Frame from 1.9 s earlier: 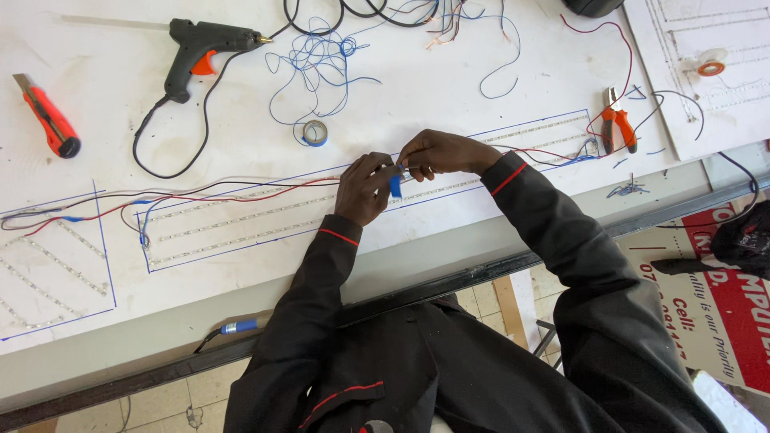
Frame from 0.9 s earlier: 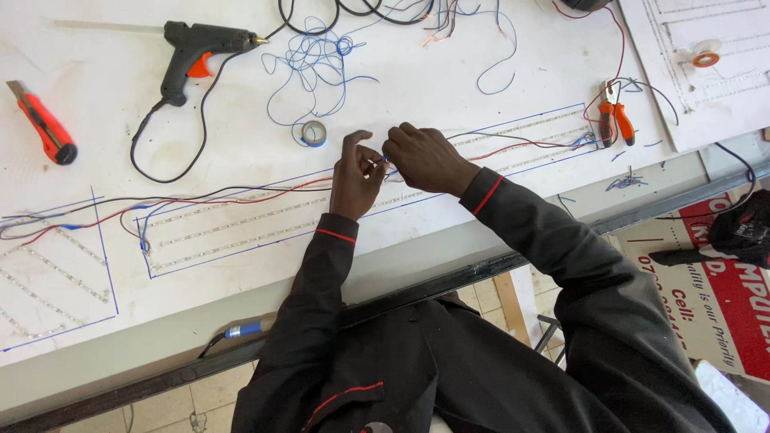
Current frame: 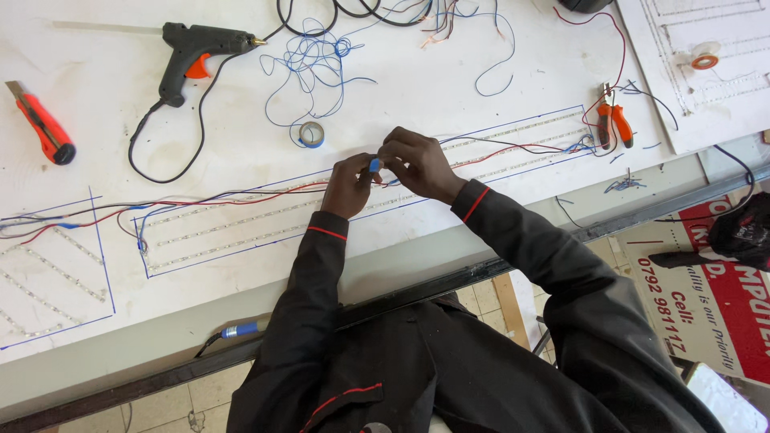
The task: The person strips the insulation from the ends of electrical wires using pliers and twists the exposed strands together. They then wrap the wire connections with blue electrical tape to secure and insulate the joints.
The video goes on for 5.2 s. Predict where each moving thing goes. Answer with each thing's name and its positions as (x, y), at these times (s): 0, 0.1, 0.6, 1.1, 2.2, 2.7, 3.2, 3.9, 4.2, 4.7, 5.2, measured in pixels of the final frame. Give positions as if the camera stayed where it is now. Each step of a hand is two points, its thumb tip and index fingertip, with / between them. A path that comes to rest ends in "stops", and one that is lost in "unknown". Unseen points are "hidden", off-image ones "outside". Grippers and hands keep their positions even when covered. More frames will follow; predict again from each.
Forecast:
strip of blue tape: (375, 165) (383, 154) (389, 142) (387, 168) (390, 166) (386, 161) (388, 164) (394, 160) (394, 165) (393, 163) (398, 156)
left hand: (374, 165)/(385, 164) (378, 165)/(388, 169) (390, 160)/(392, 157) (379, 165)/(388, 170) (388, 168)/(394, 167) (379, 165)/(391, 165) (382, 160)/(397, 159) (391, 165)/(394, 160) (390, 167)/(399, 166) (388, 163)/(396, 168) (389, 160)/(392, 160)
right hand: (380, 157)/(379, 159) (389, 145)/(382, 149) (391, 145)/(390, 145) (394, 159)/(384, 157) (408, 169)/(385, 138) (392, 167)/(386, 166) (394, 161)/(386, 162) (399, 145)/(389, 136) (409, 162)/(395, 154) (395, 152)/(398, 166) (404, 155)/(394, 135)

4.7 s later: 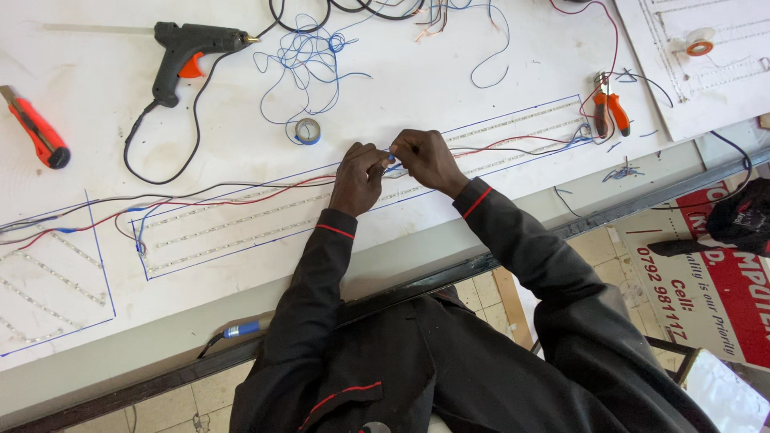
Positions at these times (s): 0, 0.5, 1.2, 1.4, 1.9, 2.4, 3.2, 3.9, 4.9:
roll of blue electrical tape: (308, 131) (308, 131) (308, 131) (308, 131) (308, 131) (322, 124) (324, 186) (263, 290) outside
strip of blue tape: (391, 158) (395, 151) (396, 154) (393, 155) (386, 162) (381, 156) (373, 146) stops
long black and red wires: (387, 164) (391, 157) (392, 160) (390, 161) (383, 168) (362, 164) stops
left hand: (386, 158)/(394, 162) (386, 154)/(390, 155) (390, 151)/(391, 158) (383, 153)/(377, 141) (371, 151)/(372, 144) (316, 123)/(324, 131) (319, 194)/(322, 188) (255, 278)/(265, 277) outside
right hand: (392, 146)/(396, 161) (402, 149)/(391, 130) (401, 157)/(399, 160) (399, 157)/(395, 159) (395, 159)/(390, 156) (353, 144)/(342, 147) (344, 192)/(343, 196) (286, 272)/(291, 283) (87, 256)/(97, 264)

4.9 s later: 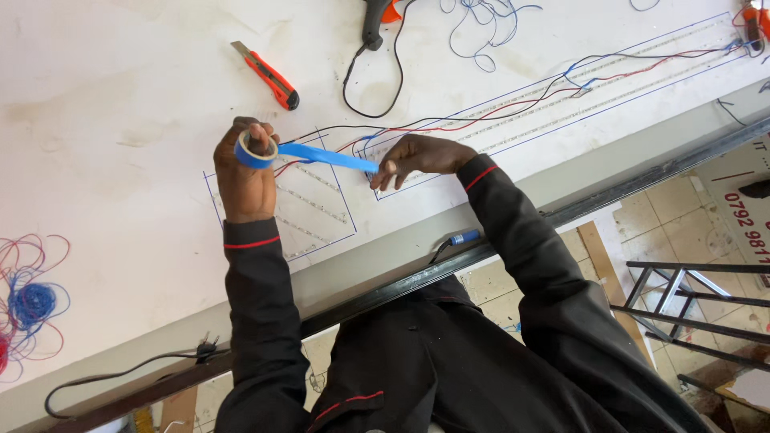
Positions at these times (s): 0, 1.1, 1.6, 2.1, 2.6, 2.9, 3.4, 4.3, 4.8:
roll of blue electrical tape: (255, 148) (289, 112) (297, 115) (285, 104) (300, 152) stops
strip of blue tape: (327, 156) (318, 128) (322, 130) (334, 166) (403, 136) (405, 114) (388, 139) (391, 130) (400, 120)
long black and red wires: (546, 93) (546, 93) (546, 93) (546, 93) (500, 113) (494, 114) (490, 119) (486, 120) (484, 130)
left hand: (259, 125)/(261, 142) (300, 114)/(305, 112) (304, 109)/(307, 112) (270, 101)/(272, 99) (299, 141)/(297, 125) (382, 130)/(381, 117) (381, 128)/(379, 129) (376, 131)/(387, 126) (385, 140)/(387, 140)
right hand: (380, 171)/(374, 183) (324, 137)/(315, 132) (328, 133)/(318, 137) (330, 162)/(314, 173) (398, 123)/(389, 128) (405, 115)/(402, 122) (393, 142)/(386, 152) (390, 131)/(386, 145) (417, 89)/(392, 115)

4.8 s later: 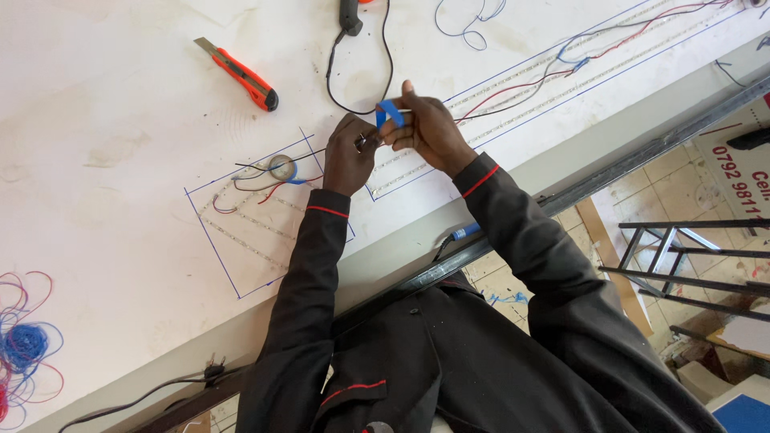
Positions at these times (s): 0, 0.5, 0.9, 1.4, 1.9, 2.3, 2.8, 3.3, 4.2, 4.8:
strip of blue tape: (389, 114) (379, 123) (384, 128) (384, 141) (376, 117) (383, 115) (381, 139) (376, 121) (385, 140) (393, 150)
right hand: (405, 81)/(380, 111) (376, 118)/(380, 125) (390, 127)/(386, 126) (387, 121)/(372, 107) (375, 111)/(378, 117) (391, 115)/(386, 82) (383, 129)/(365, 124) (378, 120)/(372, 118) (393, 131)/(374, 109) (397, 127)/(379, 108)

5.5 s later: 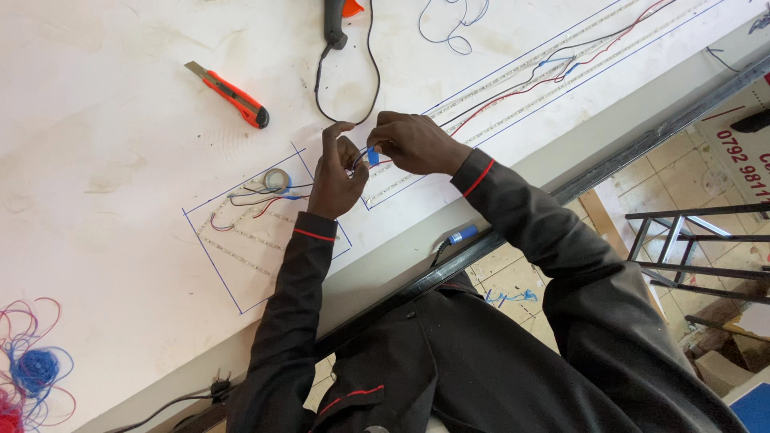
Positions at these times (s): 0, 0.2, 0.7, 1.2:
strip of blue tape: (373, 155) (373, 157) (373, 165) (355, 135)
left hand: (360, 163)/(353, 125) (358, 145)/(363, 135) (368, 157)/(373, 157) (357, 136)/(362, 138)

